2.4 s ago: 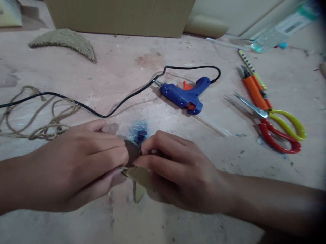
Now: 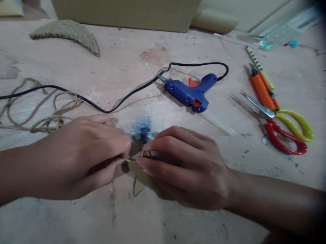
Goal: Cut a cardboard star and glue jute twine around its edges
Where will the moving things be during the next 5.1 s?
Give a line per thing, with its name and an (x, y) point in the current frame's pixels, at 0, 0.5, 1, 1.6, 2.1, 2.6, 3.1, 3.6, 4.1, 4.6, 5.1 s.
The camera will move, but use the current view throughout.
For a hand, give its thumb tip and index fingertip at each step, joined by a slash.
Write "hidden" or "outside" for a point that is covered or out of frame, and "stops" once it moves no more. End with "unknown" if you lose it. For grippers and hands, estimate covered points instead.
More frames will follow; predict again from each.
cardboard star: (142, 174) (142, 176) (142, 177) (142, 181) (142, 181) (143, 182) (143, 178) (143, 177) (143, 176) (146, 176) (147, 174)
jute twine: (50, 115) (50, 115) (50, 115) (46, 115) (42, 115) (39, 114) stops
left hand: (123, 154)/(110, 168) (121, 156)/(113, 170) (120, 158)/(108, 170) (120, 155)/(103, 172) (120, 154)/(102, 171) (120, 156)/(102, 174) (121, 157)/(103, 173) (121, 157)/(103, 172) (121, 157)/(104, 172) (121, 157)/(104, 171) (126, 170)/(135, 163)
right hand: (148, 165)/(143, 165) (143, 166)/(134, 159) (144, 165)/(139, 165) (144, 170)/(131, 164) (145, 172)/(127, 165) (147, 173)/(129, 164) (148, 170)/(136, 162) (148, 166)/(135, 157) (148, 167)/(136, 159) (149, 165)/(161, 161) (170, 132)/(195, 159)

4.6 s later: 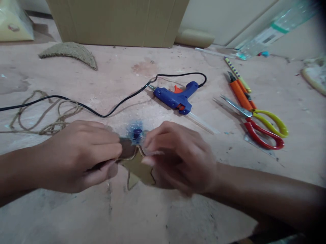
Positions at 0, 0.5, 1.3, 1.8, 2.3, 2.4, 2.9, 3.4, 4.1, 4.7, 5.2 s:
blue hot glue gun: (175, 98) (175, 98) (175, 98) (209, 118) (201, 103) (199, 103) (237, 165) (185, 181) (178, 181) (185, 184) (184, 183)
cardboard star: (138, 168) (139, 168) (141, 173) (140, 169) (138, 167) (138, 167) (137, 166) (135, 161) (134, 159) stops
left hand: (117, 154)/(102, 166) (121, 165)/(129, 160) (121, 165)/(148, 156) (126, 165)/(138, 155) (118, 160)/(113, 166) (119, 160)/(115, 165) (116, 160)/(112, 165) (117, 156)/(110, 164) (117, 154)/(109, 165) stops
right hand: (140, 158)/(149, 154) (154, 130)/(177, 152) (194, 98)/(167, 93) (196, 125)/(195, 124) (184, 112)/(194, 114) (183, 113)/(193, 115) (194, 164)/(202, 155) (169, 163)/(160, 160) (167, 165)/(160, 161) (151, 175)/(155, 158) (170, 159)/(167, 163)

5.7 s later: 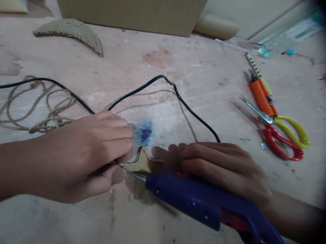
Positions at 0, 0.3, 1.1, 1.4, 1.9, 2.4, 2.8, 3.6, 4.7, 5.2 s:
blue hot glue gun: (211, 204) (215, 204) (221, 206) (221, 205) (221, 208) (222, 214) (221, 217) (220, 223) (221, 235) hidden
cardboard star: (142, 168) (143, 168) (143, 169) (144, 169) (144, 169) (144, 170) (144, 170) (144, 171) (144, 172) (145, 174)
jute twine: (38, 110) (42, 110) (50, 111) (53, 111) (54, 112) (54, 113) (54, 113) (55, 112) (51, 112) (38, 114)
right hand: (188, 169)/(183, 175) (186, 169)/(185, 178) (189, 174)/(187, 177) (202, 172)/(191, 179) (203, 173)/(192, 180) (204, 179)/(194, 185) (200, 177)/(194, 186) (199, 184)/(197, 194) (189, 188)/(193, 198) (229, 172)/(202, 147)

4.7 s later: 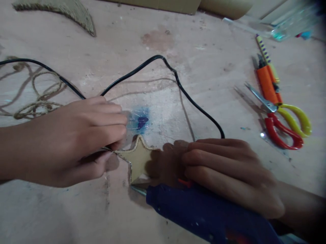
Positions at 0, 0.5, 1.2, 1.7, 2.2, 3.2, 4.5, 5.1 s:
blue hot glue gun: (214, 216) (285, 175) (198, 94) stops
cardboard star: (139, 159) (140, 161) (126, 180) (102, 200) (101, 197) (140, 168) (141, 166) (143, 171)
jute twine: (36, 95) (20, 96) (1, 96) hidden outside (13, 96) (25, 100) (45, 103)
left hand: (117, 150)/(106, 155) (117, 148)/(107, 155) (120, 136)/(118, 148) (118, 145)/(120, 169) (115, 151)/(112, 176) (124, 143)/(128, 140) (129, 156)/(133, 134) (135, 165)/(139, 151)
right hand: (185, 174)/(188, 184) (227, 157)/(200, 134) (151, 177)/(134, 152) (153, 173)/(149, 170) (126, 152)/(121, 155) (152, 134)/(150, 144) (276, 46)/(265, 45) (149, 144)/(145, 140)

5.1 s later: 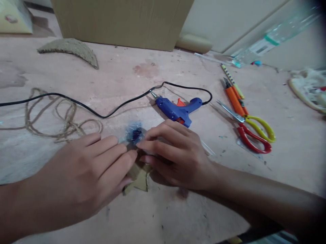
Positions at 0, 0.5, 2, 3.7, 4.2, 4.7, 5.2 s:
jute twine: (61, 122) (73, 122) (74, 123) (72, 121) (71, 119) (68, 118) (63, 117)
left hand: (131, 170)/(135, 160) (115, 184)/(140, 176) unknown
right hand: (143, 153)/(139, 149) (145, 156)/(139, 153) (142, 159)/(137, 151) (143, 164)/(141, 164) (140, 166)/(134, 163) (141, 167)/(132, 162) (140, 168)/(131, 164)

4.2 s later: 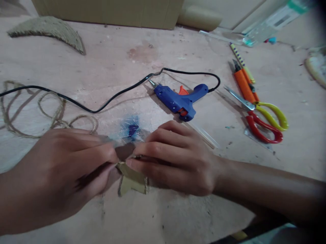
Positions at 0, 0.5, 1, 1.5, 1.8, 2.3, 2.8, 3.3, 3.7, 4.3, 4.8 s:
blue hot glue gun: (180, 101) (180, 101) (180, 101) (180, 101) (180, 101) (180, 101) (180, 101) (180, 101) (179, 100) (216, 111) (188, 172)
cardboard star: (132, 176) (132, 177) (131, 179) (131, 180) (131, 180) (132, 179) (132, 178) (136, 167) (136, 161) (135, 158) (134, 163)
jute twine: (51, 117) (47, 116) (42, 115) (40, 115) (38, 113) (38, 110) (39, 111) (37, 112) (23, 107) (19, 104) (23, 105)
right hand: (136, 166)/(130, 161) (137, 167)/(128, 161) (136, 168)/(127, 163) (139, 170)/(127, 163) (141, 168)/(127, 163) (140, 167)/(127, 161) (142, 166)/(132, 160) (198, 81)/(182, 80) (197, 99)/(177, 87) (207, 121)/(187, 112) (172, 164)/(166, 150)

